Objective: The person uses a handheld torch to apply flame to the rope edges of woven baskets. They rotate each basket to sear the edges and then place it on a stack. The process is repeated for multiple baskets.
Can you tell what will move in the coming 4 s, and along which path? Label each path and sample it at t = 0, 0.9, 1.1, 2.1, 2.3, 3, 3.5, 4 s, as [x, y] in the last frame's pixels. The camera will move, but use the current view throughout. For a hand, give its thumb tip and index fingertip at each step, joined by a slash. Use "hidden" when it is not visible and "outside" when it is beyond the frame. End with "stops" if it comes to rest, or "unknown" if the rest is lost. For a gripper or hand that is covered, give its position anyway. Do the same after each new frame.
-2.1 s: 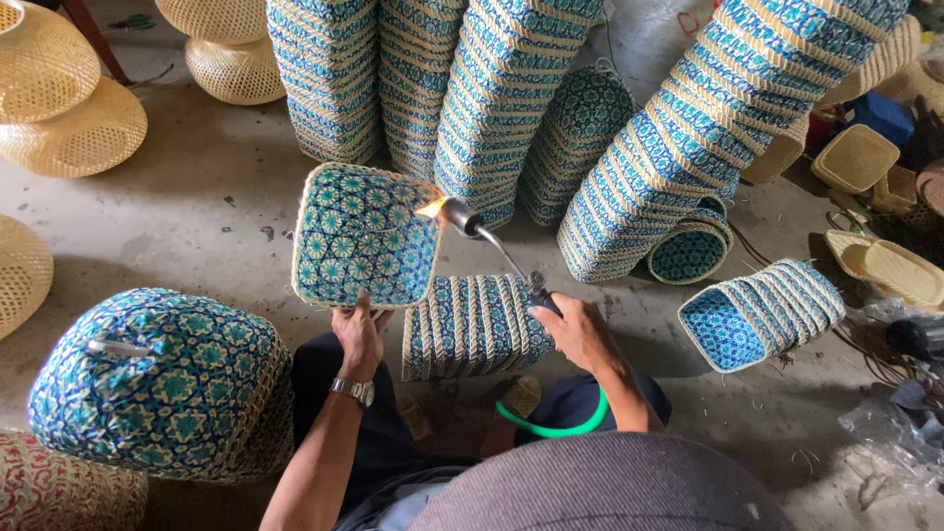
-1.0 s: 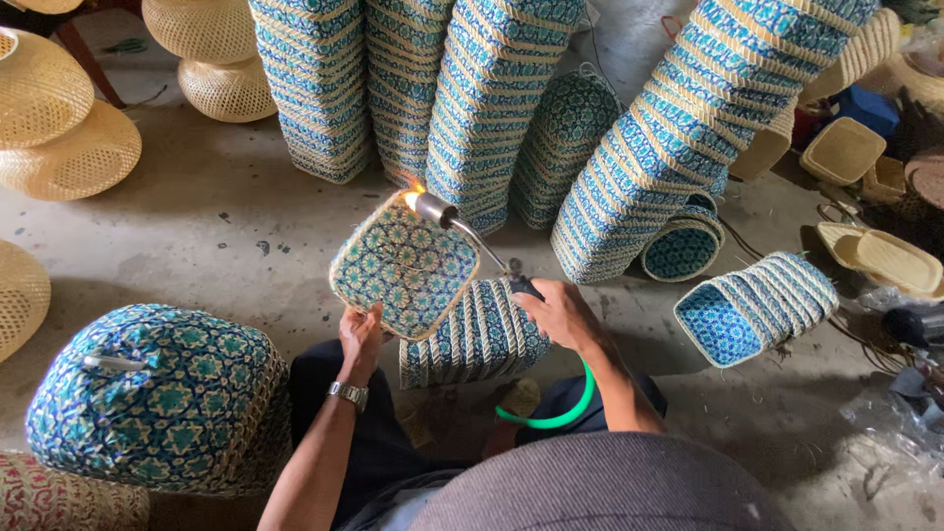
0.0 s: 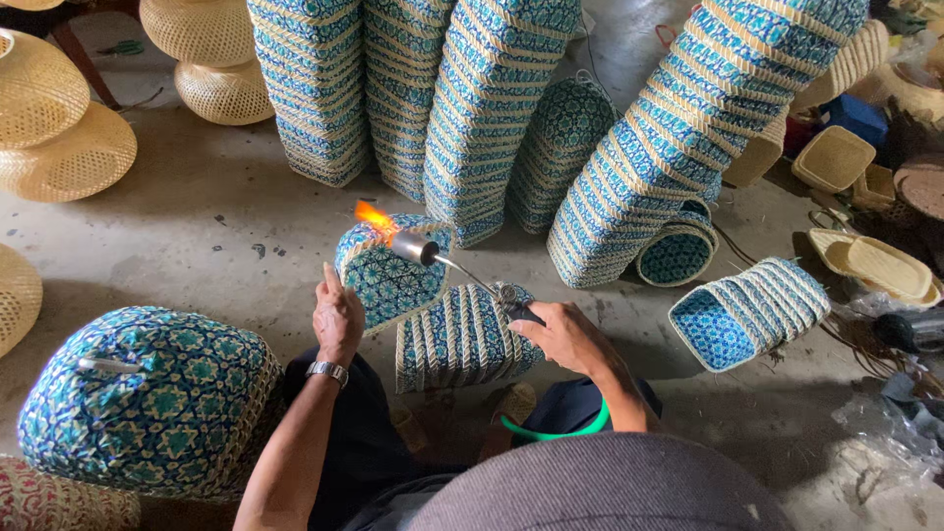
handheld gas torch with green hose: [474, 279] [503, 273] [488, 274] [492, 300] [500, 290] [483, 272] [510, 246] [512, 253]
blue patterned woven basket: [389, 268] [394, 266] [397, 269] [432, 279] [422, 275] [401, 270] [428, 282] [453, 319]
left hand: [349, 292]/[322, 265] [344, 276]/[325, 247] [351, 286]/[330, 249] [400, 312]/[392, 310] [396, 308]/[389, 297] [398, 322]/[377, 312] [431, 339]/[440, 339] [368, 331]/[381, 318]
right hand: [518, 324]/[534, 334] [539, 320]/[558, 336] [529, 323]/[546, 337] [512, 341]/[531, 346] [523, 338]/[539, 344] [500, 330]/[509, 330] [489, 301]/[512, 308] [518, 313]/[535, 306]

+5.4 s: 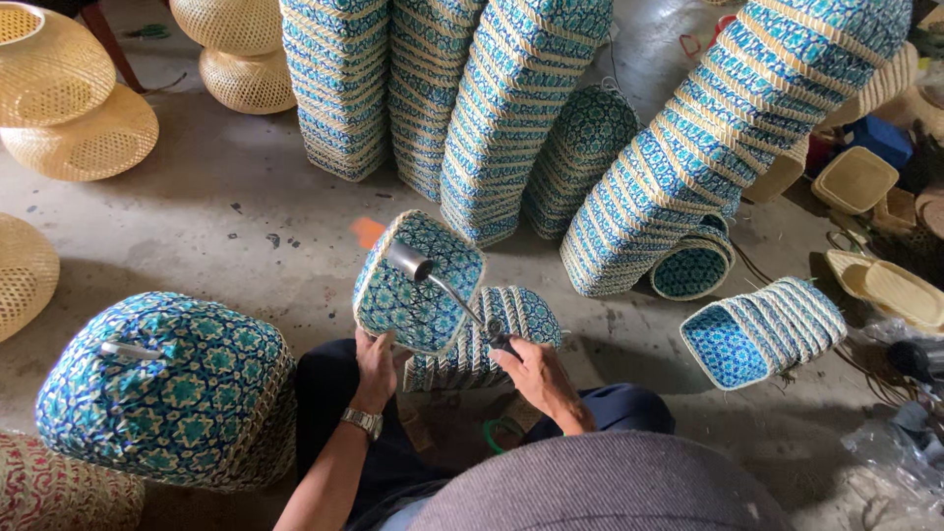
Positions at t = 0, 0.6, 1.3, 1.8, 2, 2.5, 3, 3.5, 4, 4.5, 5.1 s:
handheld gas torch with green hose: [462, 305] [512, 281] [528, 286] [508, 280] [486, 299] [477, 285] [500, 301] [471, 285] [504, 293] [497, 311] [490, 299]
blue patterned woven basket: [419, 283] [396, 276] [394, 264] [403, 260] [411, 262] [430, 266] [433, 262] [448, 262] [430, 253] [415, 250] [375, 239]
left hand: [392, 329]/[381, 312] [355, 304]/[340, 275] [365, 313]/[357, 297] [390, 316]/[370, 293] [400, 320]/[379, 302] [413, 324]/[405, 312] [413, 320]/[401, 304] [419, 321]/[416, 319] [405, 309]/[402, 295] [393, 308]/[384, 288] [386, 300]/[379, 290]
right hand: [498, 353]/[506, 352] [553, 330]/[562, 348] [557, 332]/[571, 353] [531, 321]/[542, 329] [510, 337]/[528, 342] [502, 328]/[518, 331] [520, 341]/[537, 346] [501, 331]/[513, 333] [525, 337]/[542, 341] [522, 351]/[540, 356] [518, 348]/[529, 349]

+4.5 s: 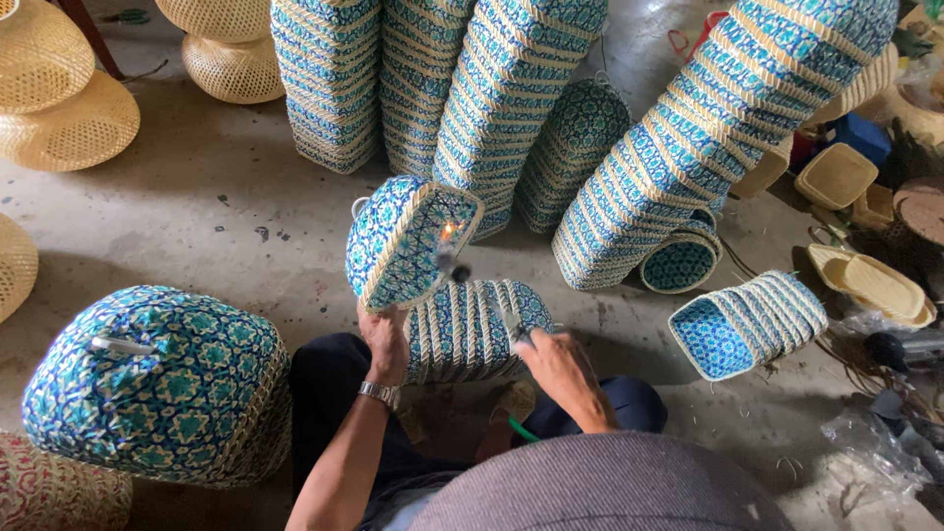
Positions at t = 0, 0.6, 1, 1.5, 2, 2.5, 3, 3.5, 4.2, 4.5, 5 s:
handheld gas torch with green hose: [493, 304] [486, 293] [493, 300] [508, 288] [495, 320] [520, 273] [528, 282] [536, 294] [541, 284] [531, 287] [522, 292]
blue patterned woven basket: [410, 243] [369, 232] [339, 228] [354, 220] [357, 212] [372, 213] [379, 218] [379, 230] [389, 248] [404, 244] [388, 244]
left hand: [387, 301]/[378, 282] [380, 294]/[373, 284] [359, 292]/[361, 294] [347, 284]/[353, 286] [343, 273]/[345, 278] [339, 270]/[338, 267] [336, 262]/[336, 261] [318, 239]/[321, 240] [328, 214]/[321, 216] [360, 210]/[353, 205] [395, 227]/[372, 200]
right hand: [518, 344]/[535, 349] [514, 341]/[525, 341] [523, 352]/[535, 352] [534, 338]/[547, 354] [526, 361]/[542, 378] [545, 328]/[558, 348] [554, 334]/[563, 356] [569, 344]/[575, 362] [577, 336]/[583, 358] [564, 335]/[571, 356] [551, 340]/[561, 361]

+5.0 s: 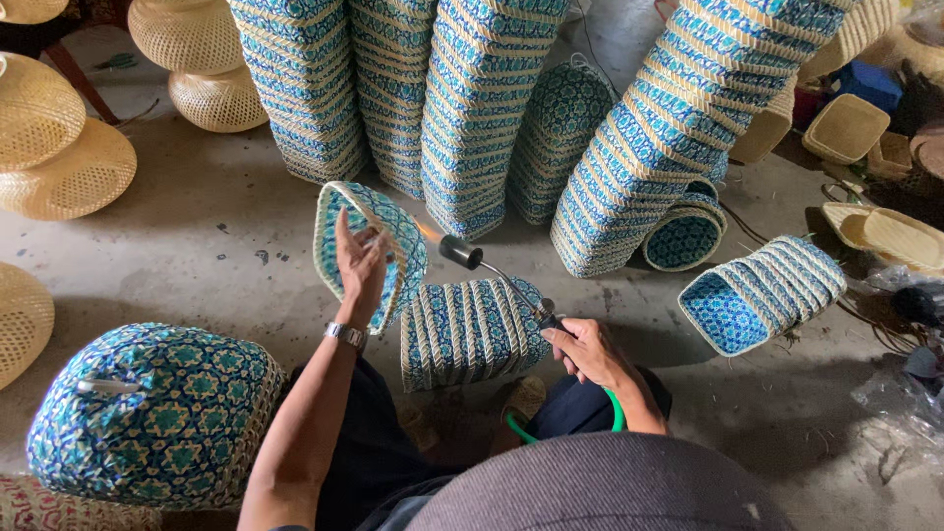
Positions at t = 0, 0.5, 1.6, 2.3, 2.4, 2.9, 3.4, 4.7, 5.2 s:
handheld gas torch with green hose: [513, 288] [494, 278] [518, 255] [530, 256] [531, 253] [528, 270] [525, 254] [497, 267] [474, 257]
blue patterned woven basket: [375, 254] [391, 262] [358, 280] [347, 259] [342, 252] [345, 245] [354, 246] [363, 249] [376, 246]
left hand: [379, 236]/[354, 212] [363, 269]/[360, 255] [295, 266]/[298, 265] [255, 264]/[267, 262] [247, 265]/[259, 273] [276, 272]/[297, 254] [274, 269]/[298, 253] [299, 255]/[305, 259] [337, 271]/[345, 266]
right hand: [547, 333]/[560, 354] [533, 319]/[545, 338] [570, 286]/[587, 309] [581, 290]/[595, 317] [583, 290]/[593, 312] [575, 308]/[585, 330] [574, 292]/[587, 317] [554, 299]/[568, 321] [519, 295]/[537, 314]

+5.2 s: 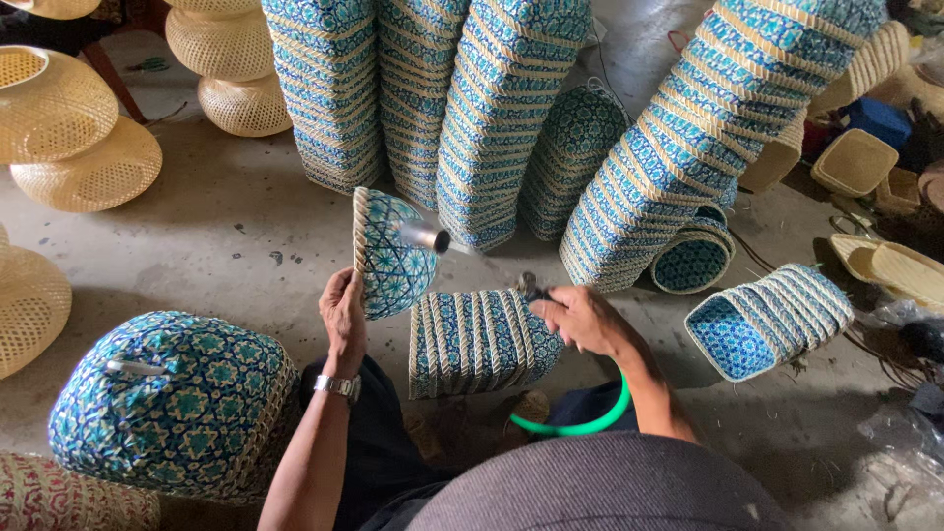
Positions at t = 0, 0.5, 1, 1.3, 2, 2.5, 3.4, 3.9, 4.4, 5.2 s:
handheld gas torch with green hose: [491, 268] [507, 297] [501, 313] [531, 270] [501, 234] [489, 241] [486, 245] [483, 237] [485, 227] [534, 235]
blue patterned woven basket: [392, 254] [360, 253] [362, 250] [368, 247] [117, 313] [161, 359] [169, 365] [169, 365] [169, 365] [44, 318]
stack of blue woven baskets: [177, 406] [177, 406] [177, 406] [177, 406] [177, 406] [177, 406] [177, 406] [177, 406] [177, 406] [62, 380]
left hand: [355, 275]/[362, 271] [321, 289]/[333, 271] [314, 288]/[324, 276] [300, 277]/[311, 266] [42, 419]/[31, 386] [112, 439]/[90, 449] [158, 340]/[68, 324] [234, 494]/[209, 497] [261, 473]/[284, 445] [124, 450]/[140, 422]
right hand: [534, 307]/[550, 328] [548, 340]/[565, 362] [553, 347]/[569, 367] [580, 316]/[587, 339] [543, 281]/[548, 299] [528, 284]/[536, 305] [525, 291]/[533, 312] [526, 288]/[533, 306] [530, 279]/[533, 289] [560, 285]/[572, 295]

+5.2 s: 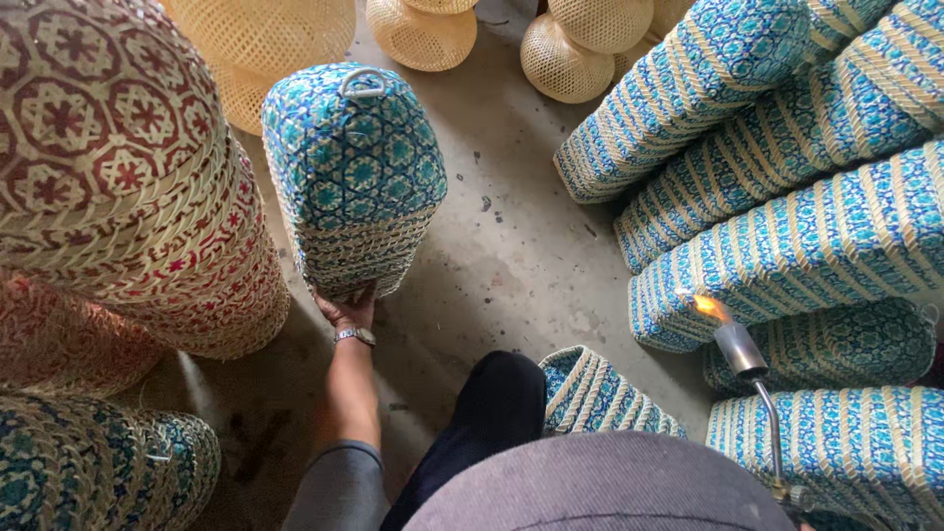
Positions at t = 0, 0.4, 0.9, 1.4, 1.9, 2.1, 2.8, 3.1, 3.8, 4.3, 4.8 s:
handheld gas torch with green hose: [773, 423] [759, 415] [754, 463] [736, 491] [745, 499] [726, 488] [698, 467] [719, 491] [777, 489] [802, 518] outside
blue patterned woven basket: [354, 148] [346, 152] [330, 195] [330, 195] [330, 195] [330, 195] [330, 195] [330, 195] [330, 195] hidden hidden
stack of blue woven baskets: [356, 229] [356, 239] [372, 274] stops
few nested blue woven baskets: [575, 391] [575, 391] [575, 391] [558, 419] [577, 401] [592, 405] [605, 456] [631, 419] [638, 437] [677, 491] [682, 490]
short stack of blue woven baskets: [634, 416] [634, 416] [634, 416] [636, 470] [663, 477] [704, 497] outside outside outside stops
left hand: [308, 281]/[325, 262] [403, 307]/[404, 292] [571, 392]/[557, 365] [552, 410]/[537, 420] [597, 435]/[575, 437] [605, 440]/[581, 444] [607, 489]/[591, 494] [605, 446]/[590, 451] [628, 462]/[610, 468] [669, 524]/[688, 513] outside/[693, 527]
right hand: [763, 497]/[762, 513] [760, 512]/[752, 524] outside outside outside [673, 520]/[672, 529] [653, 493]/[653, 500] [663, 505]/[663, 518] outside/[704, 515] outside outside

